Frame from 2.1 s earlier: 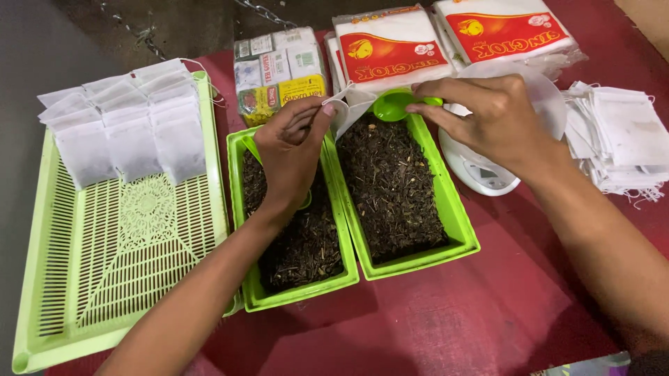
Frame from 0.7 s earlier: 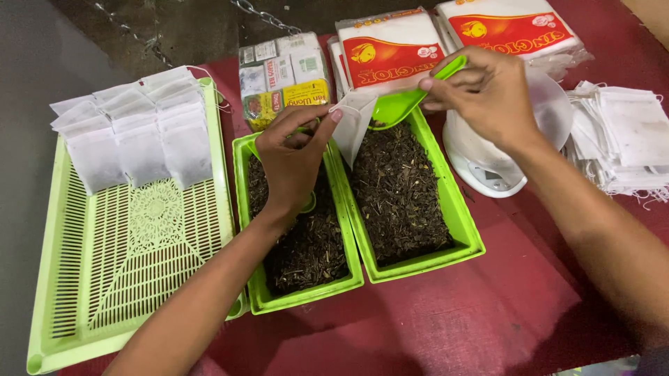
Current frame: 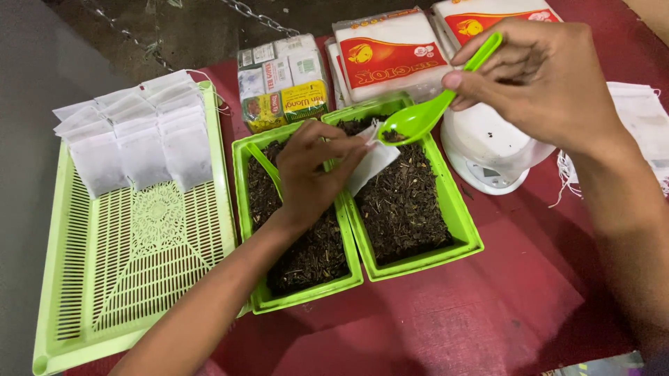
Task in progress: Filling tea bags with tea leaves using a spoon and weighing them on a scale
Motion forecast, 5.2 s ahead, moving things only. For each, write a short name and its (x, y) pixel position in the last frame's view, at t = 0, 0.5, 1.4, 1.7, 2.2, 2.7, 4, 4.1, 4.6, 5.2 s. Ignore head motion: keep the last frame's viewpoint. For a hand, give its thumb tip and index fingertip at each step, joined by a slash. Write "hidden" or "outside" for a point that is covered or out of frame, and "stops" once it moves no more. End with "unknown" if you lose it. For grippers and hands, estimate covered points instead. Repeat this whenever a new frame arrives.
green plastic spoon: (434, 107) (394, 128) (421, 127) (417, 131) (419, 125) (423, 150) (408, 160) (409, 157) (437, 98) (409, 125)
white drawstring tea bag: (372, 160) (374, 163) (345, 120) (346, 122) (351, 126) (351, 126) (351, 127) (351, 128) (365, 144) (377, 161)
left hand: (368, 147)/(365, 141) (371, 143)/(366, 147) (326, 113)/(325, 101) (327, 114)/(327, 105) (334, 117)/(326, 113) (334, 116)/(327, 113) (330, 111)/(326, 102) (332, 113)/(328, 100) (360, 131)/(355, 131) (376, 149)/(372, 143)
right hand: (443, 82)/(454, 66) (413, 150)/(398, 141) (421, 116)/(437, 108) (415, 120)/(430, 115) (421, 111)/(430, 106) (418, 134)/(442, 132) (411, 148)/(410, 137) (415, 142)/(413, 131) (457, 67)/(462, 54) (418, 145)/(424, 120)

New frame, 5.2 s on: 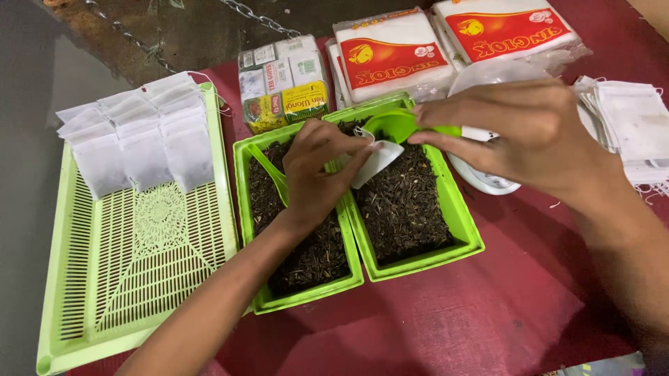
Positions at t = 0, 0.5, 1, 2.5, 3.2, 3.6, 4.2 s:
green plastic spoon: (407, 125) (426, 143) (406, 211) stops
white drawstring tea bag: (376, 161) (350, 116) (363, 139) (361, 110) (366, 116) (364, 115) (381, 137)
left hand: (375, 149)/(371, 143) (329, 113)/(332, 100) (348, 123)/(355, 104) (366, 141)/(362, 135) (360, 129)/(360, 127) (360, 131)/(359, 125) (368, 145)/(368, 130)
right hand: (417, 145)/(422, 120) (425, 128)/(415, 89) (382, 145)/(378, 128) (380, 143)/(366, 126) (382, 135)/(366, 122) (389, 127)/(375, 129) (389, 142)/(390, 133)

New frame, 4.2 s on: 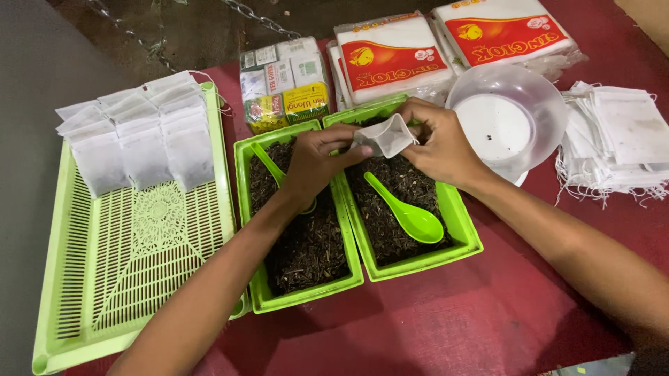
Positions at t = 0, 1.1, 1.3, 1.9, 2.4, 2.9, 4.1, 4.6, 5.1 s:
white drawstring tea bag: (384, 138) (372, 122) (385, 133) (383, 131) (409, 131) (477, 96) (503, 108) (507, 104) (493, 102)
left hand: (371, 146)/(371, 131) (359, 134)/(359, 121) (382, 150)/(377, 135) (375, 146)/(372, 139) (406, 146)/(400, 145) (452, 124)/(445, 120) (478, 121)/(470, 121) (477, 114)/(471, 113) (469, 117)/(465, 119)
right hand: (391, 143)/(392, 134) (390, 132)/(387, 123) (376, 149)/(362, 137) (385, 146)/(379, 135) (411, 143)/(410, 140) (478, 107)/(479, 104) (515, 117)/(547, 49) (525, 108)/(552, 63) (540, 145)/(548, 76)

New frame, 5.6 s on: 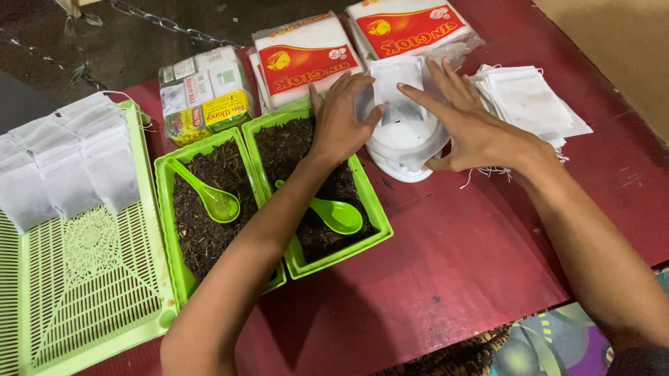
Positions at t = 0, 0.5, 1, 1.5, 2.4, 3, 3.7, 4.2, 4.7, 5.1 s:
white drawstring tea bag: (397, 89) (397, 89) (397, 89) (397, 89) (399, 94) (396, 87) (408, 104) (412, 108) (419, 107) (412, 102)
left hand: (382, 109)/(375, 80) (381, 110)/(376, 82) (369, 99)/(379, 82) (361, 100)/(375, 82) (391, 121)/(394, 116) (396, 108)/(382, 112) (400, 119)/(383, 122) (395, 119)/(386, 112) (398, 120)/(397, 112) (389, 125)/(389, 123)
right hand: (429, 170)/(398, 87) (427, 173)/(396, 88) (430, 166)/(403, 91) (436, 165)/(430, 60) (416, 97)/(416, 92) (421, 95)/(425, 87) (419, 104)/(422, 106) (427, 116)/(421, 113) (417, 117)/(417, 104) (417, 109)/(418, 102)

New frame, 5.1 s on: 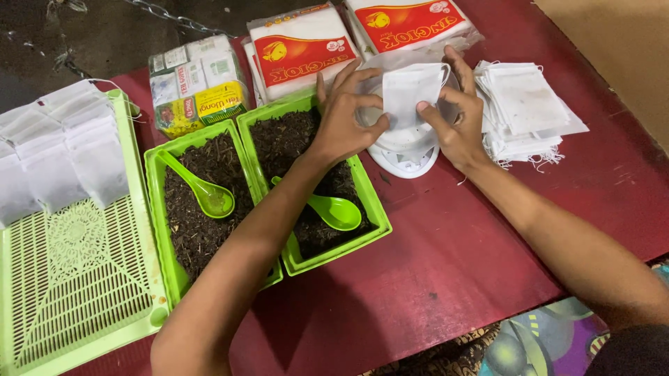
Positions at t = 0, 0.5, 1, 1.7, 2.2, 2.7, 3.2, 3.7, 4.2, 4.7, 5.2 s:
white drawstring tea bag: (412, 96) (410, 101) (411, 99) (413, 95) (403, 102) (406, 90) (401, 125) (414, 109) (413, 99) (412, 103) (419, 87)
left hand: (388, 120)/(388, 117) (399, 119)/(384, 122) (399, 113)/(383, 122) (397, 110)/(396, 103) (399, 114)/(393, 109) (406, 118)/(397, 101) (402, 127)/(401, 98) (408, 125)/(400, 93) (405, 124)/(397, 102) (406, 128)/(397, 118) (394, 103)/(391, 104)
right hand: (418, 104)/(419, 97) (415, 107)/(419, 98) (414, 104)/(417, 93) (424, 106)/(421, 99) (414, 116)/(437, 128) (406, 116)/(419, 113) (416, 133)/(409, 96) (427, 105)/(416, 91) (419, 105)/(418, 94) (410, 113)/(414, 115) (428, 96)/(428, 85)

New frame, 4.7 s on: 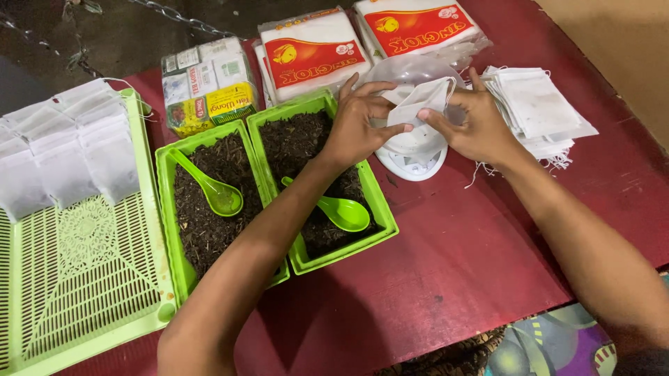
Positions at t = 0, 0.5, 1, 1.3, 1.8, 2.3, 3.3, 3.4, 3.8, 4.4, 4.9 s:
white drawstring tea bag: (420, 107) (427, 91) (437, 110) (428, 106) (423, 91) (416, 99) (411, 98) (410, 99) (408, 100) (408, 100) (412, 104)
left hand: (414, 131)/(404, 121) (402, 106)/(399, 107) (409, 113)/(408, 105) (400, 104)/(399, 91) (400, 104)/(395, 108) (393, 106)/(386, 121) (409, 117)/(410, 108) (409, 116)/(408, 116) (409, 115)/(409, 122) (388, 110)/(384, 121) (395, 106)/(405, 98)
right hand: (418, 116)/(422, 118) (436, 99)/(436, 89) (418, 116)/(418, 102) (432, 103)/(431, 98) (443, 88)/(446, 101) (436, 99)/(451, 99) (429, 117)/(427, 117) (429, 123)/(426, 122) (427, 123)/(414, 114) (426, 119)/(419, 106) (434, 92)/(430, 83)

